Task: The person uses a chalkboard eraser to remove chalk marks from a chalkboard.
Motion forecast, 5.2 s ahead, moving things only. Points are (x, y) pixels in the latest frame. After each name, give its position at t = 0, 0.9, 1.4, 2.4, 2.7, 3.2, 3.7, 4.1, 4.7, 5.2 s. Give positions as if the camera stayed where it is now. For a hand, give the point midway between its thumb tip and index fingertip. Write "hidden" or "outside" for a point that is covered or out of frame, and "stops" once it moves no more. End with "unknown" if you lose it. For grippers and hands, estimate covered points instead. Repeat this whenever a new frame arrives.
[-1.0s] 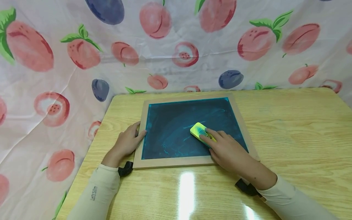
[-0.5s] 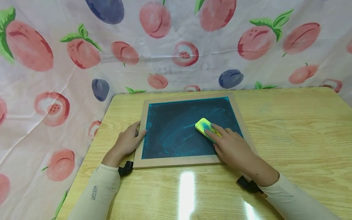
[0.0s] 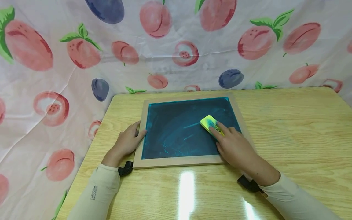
yellow chalkboard eraser: (212, 126) (212, 127) (214, 126) (208, 130) (211, 128) (214, 127) (201, 134) (194, 137) (216, 122) (197, 132)
right hand: (214, 135) (214, 135) (216, 134) (210, 138) (213, 136) (216, 135) (204, 143) (198, 144) (218, 129) (201, 139)

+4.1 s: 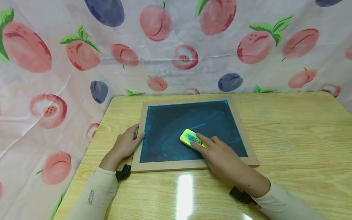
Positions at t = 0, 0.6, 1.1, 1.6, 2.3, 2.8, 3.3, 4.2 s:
yellow chalkboard eraser: (194, 140) (216, 125) (196, 135) (184, 143) (214, 124) (196, 138) (193, 141) (253, 119)
right hand: (197, 148) (217, 132) (200, 143) (188, 149) (215, 130) (199, 147) (197, 148) (254, 126)

